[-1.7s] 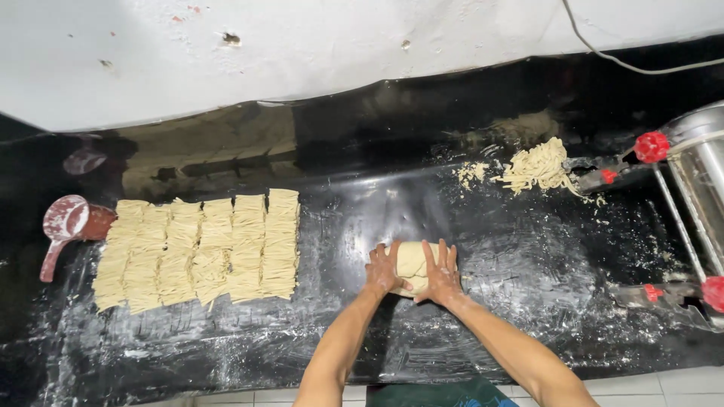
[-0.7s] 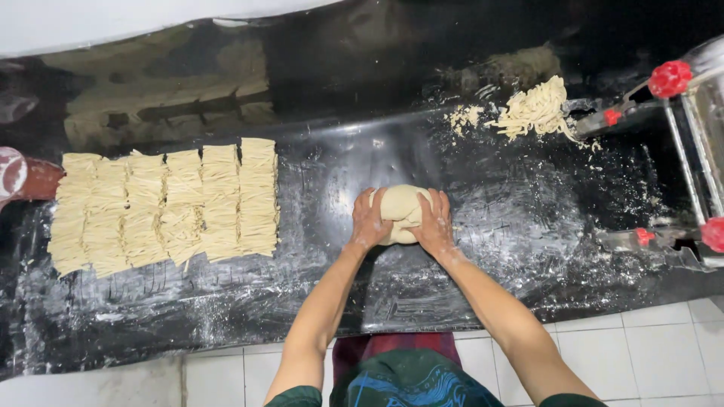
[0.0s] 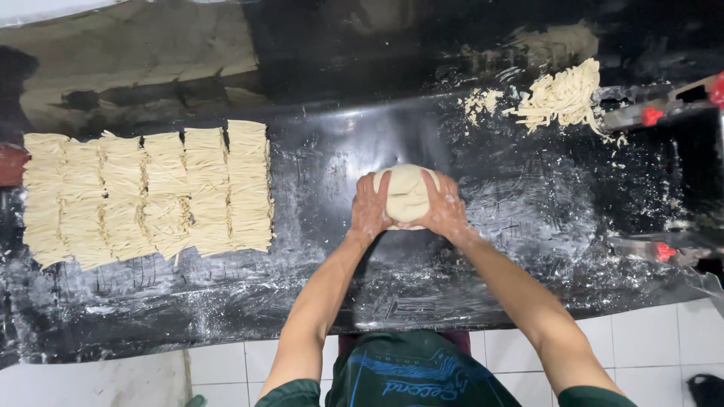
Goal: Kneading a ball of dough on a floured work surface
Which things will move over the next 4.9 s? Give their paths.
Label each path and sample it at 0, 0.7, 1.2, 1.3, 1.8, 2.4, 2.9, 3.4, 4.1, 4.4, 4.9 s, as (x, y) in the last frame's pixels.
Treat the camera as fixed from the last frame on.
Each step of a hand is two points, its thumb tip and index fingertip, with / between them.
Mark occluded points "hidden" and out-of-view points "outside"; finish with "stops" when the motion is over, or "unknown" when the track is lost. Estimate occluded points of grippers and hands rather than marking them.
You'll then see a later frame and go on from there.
pale dough ball: (407, 196) (409, 213) (408, 235) (407, 231) (406, 213) (399, 192) (400, 216) (399, 182) (408, 239) (401, 235) (398, 215)
left hand: (399, 226)/(388, 172) (401, 226)/(388, 185) (414, 284)/(405, 221) (404, 268)/(401, 211) (404, 244)/(395, 188) (401, 195)/(388, 163) (407, 248)/(399, 219) (392, 217)/(390, 158) (398, 260)/(388, 206) (389, 281)/(393, 226) (384, 244)/(385, 194)
right hand: (403, 228)/(420, 170) (408, 227)/(418, 190) (412, 227)/(418, 199) (407, 228)/(415, 194) (410, 245)/(409, 192) (407, 202)/(410, 162) (418, 252)/(418, 217) (408, 217)/(408, 157) (413, 258)/(410, 213) (412, 255)/(412, 198) (408, 250)/(413, 198)

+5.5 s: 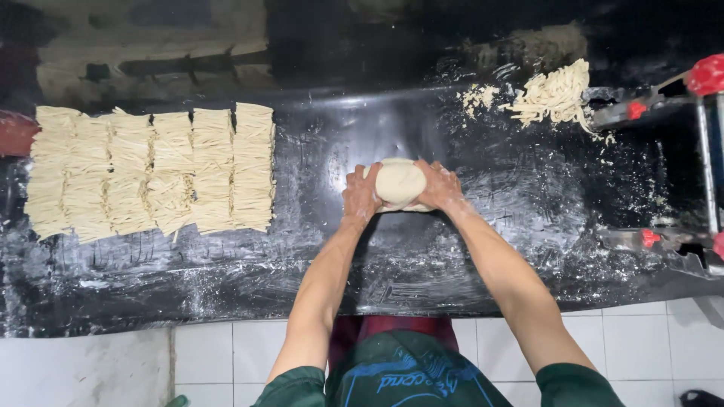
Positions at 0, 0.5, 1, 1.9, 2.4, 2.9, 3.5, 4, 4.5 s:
pale dough ball: (399, 185) (408, 209) (398, 197) (400, 195) (400, 195) (404, 157) (408, 218) (399, 217) (404, 189)
left hand: (385, 204)/(380, 165) (391, 228)/(387, 189) (370, 213)/(386, 175) (387, 227)/(387, 183) (394, 235)/(388, 190) (385, 179)/(396, 133) (393, 229)/(392, 198) (390, 255)/(397, 208) (384, 210)/(396, 166)
right hand: (410, 202)/(413, 169) (415, 217)/(415, 189) (403, 241)/(408, 184) (418, 227)/(417, 186) (400, 239)/(405, 194) (404, 185)/(411, 135) (410, 230)/(410, 196) (402, 253)/(416, 210) (407, 220)/(417, 170)

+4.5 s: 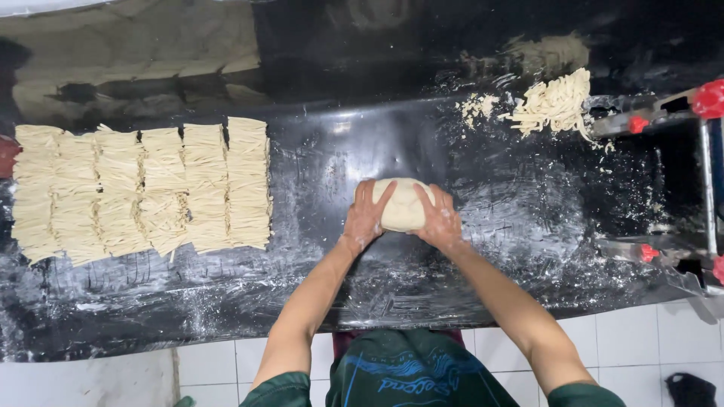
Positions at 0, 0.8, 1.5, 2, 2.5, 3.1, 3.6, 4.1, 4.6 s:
pale dough ball: (403, 205) (405, 219) (404, 207) (400, 185) (406, 232) (407, 218) (404, 189) (407, 218) (400, 213)
left hand: (382, 224)/(394, 182) (392, 233)/(389, 193) (392, 238)/(392, 189) (394, 212)/(388, 158) (396, 245)/(390, 205) (383, 242)/(391, 196) (391, 215)/(388, 164) (396, 239)/(385, 191) (386, 235)/(399, 201)
right hand: (406, 235)/(415, 186) (411, 236)/(411, 196) (413, 231)/(417, 187) (406, 212)/(412, 162) (414, 245)/(415, 212) (404, 260)/(409, 216) (417, 211)/(416, 167) (419, 241)/(416, 194) (409, 249)/(418, 204)

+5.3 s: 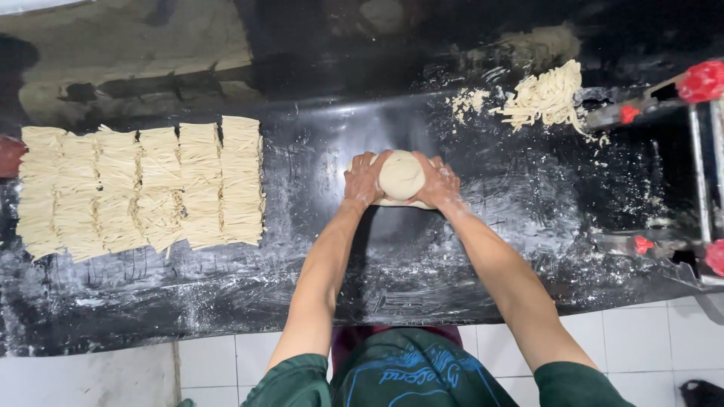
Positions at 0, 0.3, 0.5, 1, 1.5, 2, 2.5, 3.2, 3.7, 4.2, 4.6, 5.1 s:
pale dough ball: (400, 179) (401, 212) (396, 212) (397, 199) (397, 172) (404, 204) (399, 184) (403, 167) (408, 211) (397, 202) (398, 183) (396, 181)
left hand: (388, 200)/(390, 154) (391, 228)/(391, 185) (386, 232)/(394, 206) (383, 222)/(390, 182) (386, 195)/(386, 150) (390, 221)/(383, 181) (380, 192)/(391, 162) (382, 183)/(387, 146) (388, 229)/(390, 183) (386, 229)/(398, 182) (395, 216)/(394, 161) (396, 204)/(380, 158)
right hand: (407, 204)/(414, 153) (406, 232)/(407, 189) (409, 235)/(418, 184) (398, 229)/(405, 180) (396, 195)/(406, 150) (403, 220)/(407, 184) (405, 223)/(416, 167) (416, 184)/(420, 150) (408, 222)/(406, 191) (409, 223)/(403, 192) (397, 211)/(400, 157) (400, 206)/(410, 158)

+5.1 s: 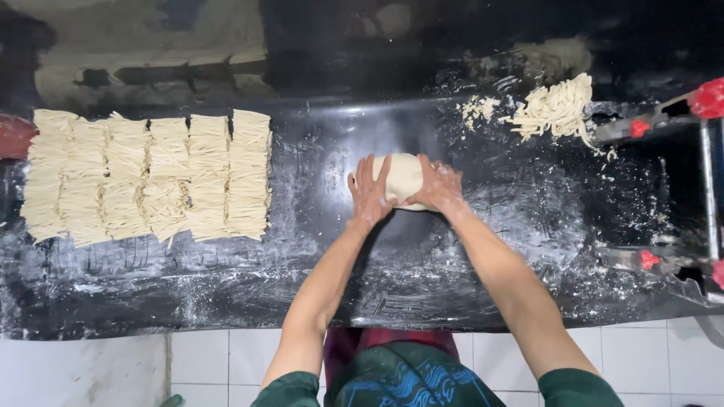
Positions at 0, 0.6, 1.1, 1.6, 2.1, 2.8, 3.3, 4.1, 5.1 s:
pale dough ball: (403, 181) (404, 182) (402, 187) (402, 192) (408, 183) (432, 171) (424, 191) (409, 205) (404, 213)
left hand: (402, 204)/(389, 157) (393, 152)/(384, 144) (388, 137)/(389, 134) (378, 152)/(366, 141) (386, 190)/(355, 162) (441, 128)/(419, 124) (404, 149)/(388, 160) (415, 232)/(388, 179) (402, 166)/(394, 164)
right hand: (405, 206)/(418, 159) (405, 210)/(429, 162) (404, 204)/(418, 187) (404, 219)/(429, 192) (398, 228)/(438, 174) (422, 193)/(446, 173) (431, 210)/(438, 179) (408, 239)/(431, 188) (412, 212)/(419, 227)

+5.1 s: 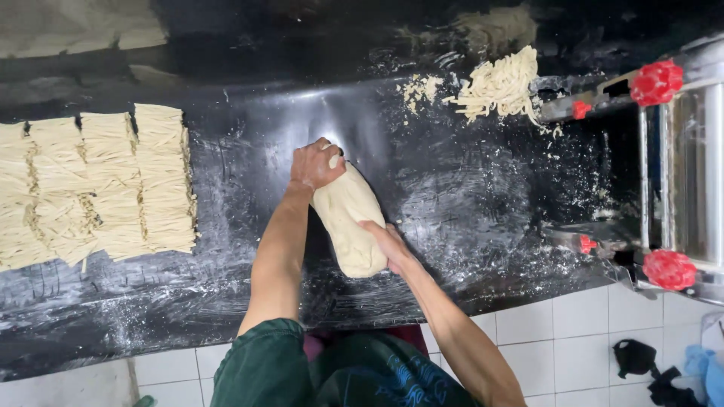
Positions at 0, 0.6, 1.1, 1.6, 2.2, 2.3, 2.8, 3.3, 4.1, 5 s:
pale dough ball: (348, 215) (339, 190) (328, 175) (333, 163) (328, 202) (329, 201) (315, 192) (329, 176) (328, 191) (316, 214)
left hand: (345, 161)/(336, 158) (301, 153)/(296, 159) (330, 167)/(310, 145) (316, 137)/(319, 126) (314, 148)/(320, 143) (315, 147)/(321, 143) (308, 191)/(299, 168) (316, 145)/(284, 134) (312, 131)/(300, 121) (305, 207)/(283, 187)
right hand: (352, 220)/(365, 229) (369, 180)/(373, 169) (342, 220)/(343, 163) (336, 184)/(352, 139) (337, 222)/(340, 209) (337, 221)/(338, 215) (316, 267)/(328, 216) (328, 219)/(355, 159) (343, 226)/(340, 228) (329, 203)/(348, 179)

